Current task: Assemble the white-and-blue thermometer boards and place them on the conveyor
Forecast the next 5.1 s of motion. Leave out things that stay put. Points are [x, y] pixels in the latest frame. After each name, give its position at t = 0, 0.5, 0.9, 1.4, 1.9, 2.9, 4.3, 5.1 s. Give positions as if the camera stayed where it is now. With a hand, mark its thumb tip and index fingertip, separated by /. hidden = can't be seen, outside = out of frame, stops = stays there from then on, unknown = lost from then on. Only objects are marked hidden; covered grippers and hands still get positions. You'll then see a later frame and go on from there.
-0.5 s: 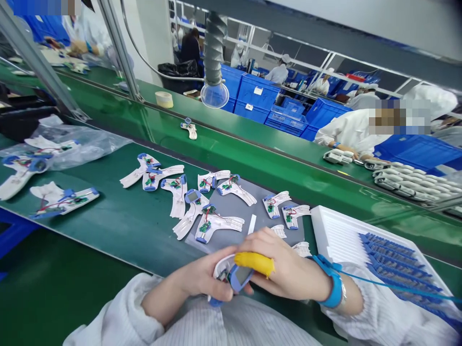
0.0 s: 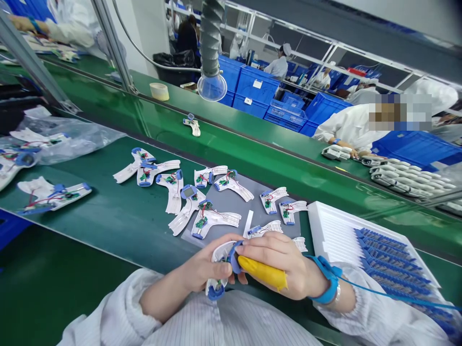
white-and-blue thermometer shell with board: [222, 266] [226, 267] [226, 267] [232, 264] [233, 265] [249, 185] stops
white-and-blue thermometer shell with board: [212, 220] [212, 220] [212, 220] [212, 220] [212, 220] [218, 218] [218, 254] [215, 259]
left hand: [231, 269]/[246, 244] [238, 271]/[247, 245] [231, 252]/[246, 239] [246, 288]/[247, 247] [250, 280]/[250, 252] [211, 225]/[203, 206] [225, 248]/[237, 229] [228, 247]/[237, 235]
right hand: [257, 273]/[240, 254] [253, 254]/[247, 248] [257, 269]/[252, 256] [253, 272]/[243, 263] [251, 273]/[243, 269] [244, 173]/[248, 173] [238, 251]/[228, 236] [244, 248]/[244, 245]

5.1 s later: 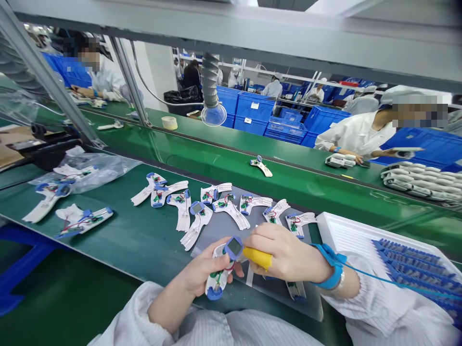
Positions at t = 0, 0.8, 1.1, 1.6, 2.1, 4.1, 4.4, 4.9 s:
white-and-blue thermometer shell with board: [220, 271] [228, 262] [229, 255] [231, 255] [233, 256] [245, 254] [245, 254] hidden
white-and-blue thermometer shell with board: [261, 166] [261, 166] [261, 166] [261, 166] [261, 166] [299, 163] [236, 230] [212, 249]
left hand: [231, 258]/[241, 248] [241, 278]/[242, 243] [244, 267]/[240, 239] [243, 262]/[240, 237] [245, 264]/[242, 237] [240, 229]/[241, 226] [222, 207]/[235, 210] [214, 238]/[226, 229]
right hand: [246, 259]/[247, 257] [240, 268]/[238, 258] [242, 264]/[238, 257] [241, 264]/[238, 256] [246, 264]/[241, 257] [297, 169]/[297, 167] [254, 218]/[241, 208] [227, 250]/[219, 241]

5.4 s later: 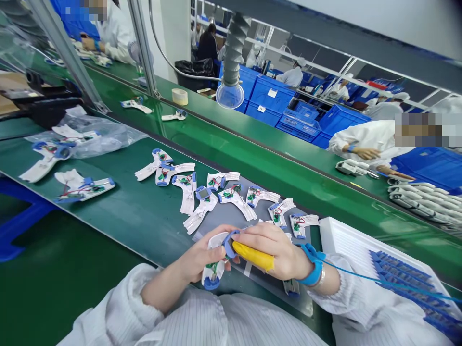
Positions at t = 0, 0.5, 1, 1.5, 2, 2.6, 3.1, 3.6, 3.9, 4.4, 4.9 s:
white-and-blue thermometer shell with board: [219, 258] [218, 256] [218, 261] [219, 259] [219, 261] [218, 247] [218, 244] [226, 237] hidden hidden hidden
white-and-blue thermometer shell with board: [235, 199] [235, 199] [235, 199] [235, 199] [235, 199] [235, 199] [235, 199] [232, 189] [219, 234] [220, 250] [219, 258]
left hand: [225, 249]/[238, 233] [227, 246]/[236, 232] [229, 244]/[235, 234] [229, 265]/[235, 232] [237, 270]/[238, 238] [229, 254]/[229, 235] [226, 249]/[229, 235] [220, 223]/[215, 212] [204, 209]/[229, 213] [225, 257]/[237, 233] [223, 259]/[237, 235]
right hand: [249, 257]/[235, 241] [246, 255]/[238, 242] [240, 246]/[240, 243] [242, 258]/[236, 248] [236, 259]/[232, 256] [231, 254]/[226, 250] [229, 251]/[225, 248] [236, 200]/[237, 189] [236, 229]/[228, 219] [238, 247]/[227, 241] [243, 264]/[234, 247]

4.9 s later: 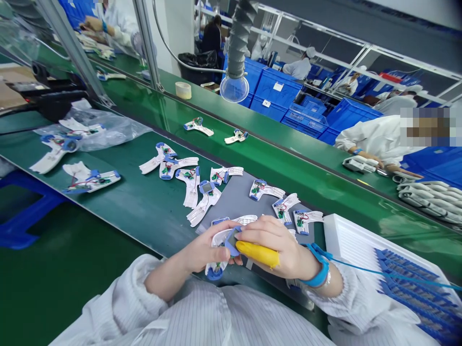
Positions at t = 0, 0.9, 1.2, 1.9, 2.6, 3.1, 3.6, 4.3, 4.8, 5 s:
white-and-blue thermometer shell with board: [222, 250] [227, 250] [225, 254] [230, 245] [238, 200] [244, 198] stops
white-and-blue thermometer shell with board: [223, 174] [223, 174] [223, 174] [223, 174] [223, 174] [210, 177] [202, 198] [223, 214] [237, 243] [239, 248]
white thermometer shell with display facing up: [206, 200] [206, 200] [206, 200] [206, 200] [204, 187] [166, 179] stops
white-and-blue thermometer shell with board: [191, 183] [191, 183] [191, 183] [191, 183] [185, 180] [150, 167] stops
left hand: [227, 251]/[241, 228] [243, 259]/[248, 236] [235, 248]/[246, 233] [248, 266]/[245, 233] [209, 206]/[215, 199] [186, 180]/[191, 172] [197, 182]/[204, 178] [228, 225]/[226, 204] [244, 273]/[250, 227] [239, 272]/[256, 229]
right hand: [246, 256]/[238, 240] [248, 246]/[241, 242] [252, 250]/[248, 246] [246, 252]/[238, 248] [235, 187]/[236, 187] [227, 174]/[220, 166] [221, 212]/[216, 190] [230, 228]/[230, 211] [247, 249]/[237, 240] [250, 259]/[242, 241]

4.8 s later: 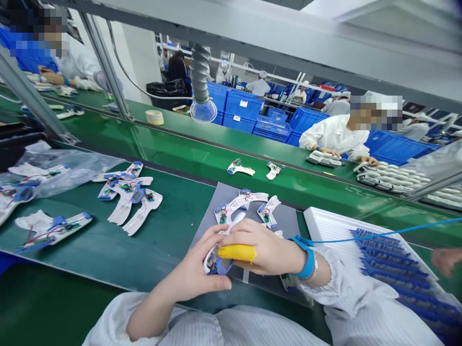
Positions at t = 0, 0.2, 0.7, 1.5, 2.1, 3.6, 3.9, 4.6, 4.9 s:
white-and-blue thermometer shell with board: [219, 258] [219, 262] [224, 253] [243, 252] [251, 251] hidden [203, 208] [168, 230] [164, 231]
white-and-blue thermometer shell with board: [240, 168] [240, 168] [240, 168] [240, 168] [240, 168] [288, 184] [267, 166] [178, 187] [178, 187]
white-and-blue thermometer shell with board: [274, 170] [274, 170] [274, 170] [274, 170] [274, 170] [274, 170] [274, 170] [226, 171] [206, 179]
left hand: [231, 285]/[233, 238] [224, 286]/[237, 239] [234, 264]/[237, 236] [254, 263]/[251, 235] [258, 267]/[253, 234] unknown
right hand: [231, 261]/[221, 254] [233, 269]/[224, 254] [244, 261]/[237, 254] [250, 246]/[251, 245] [265, 261]/[257, 253] [300, 184]/[302, 183] [266, 166]/[267, 164] [223, 177]/[225, 173] [219, 183]/[209, 178]

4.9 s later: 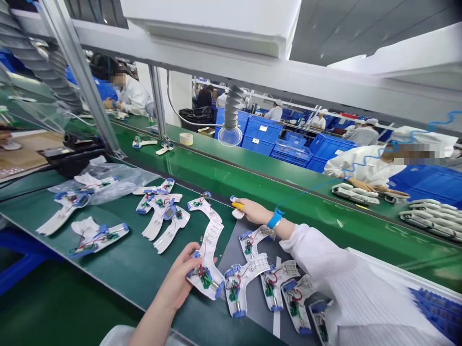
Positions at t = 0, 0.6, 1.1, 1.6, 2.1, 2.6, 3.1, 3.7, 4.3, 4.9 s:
white-and-blue thermometer shell with board: [206, 264] [291, 336] outside outside outside hidden hidden [365, 304] [348, 294] [338, 284]
white-and-blue thermometer shell with board: [237, 207] [233, 217] stops
small blue plastic part: hidden hidden hidden hidden hidden hidden hidden [388, 323] [364, 302] [354, 299]
left hand: [206, 255]/[202, 249] [315, 318]/[315, 313] outside outside outside/[409, 322] unknown
right hand: [246, 210]/[235, 203] [314, 303]/[307, 299] outside outside outside [446, 294]/[449, 286] [413, 275]/[412, 270] [388, 317]/[373, 293] [372, 315]/[363, 301] [366, 295]/[354, 269]

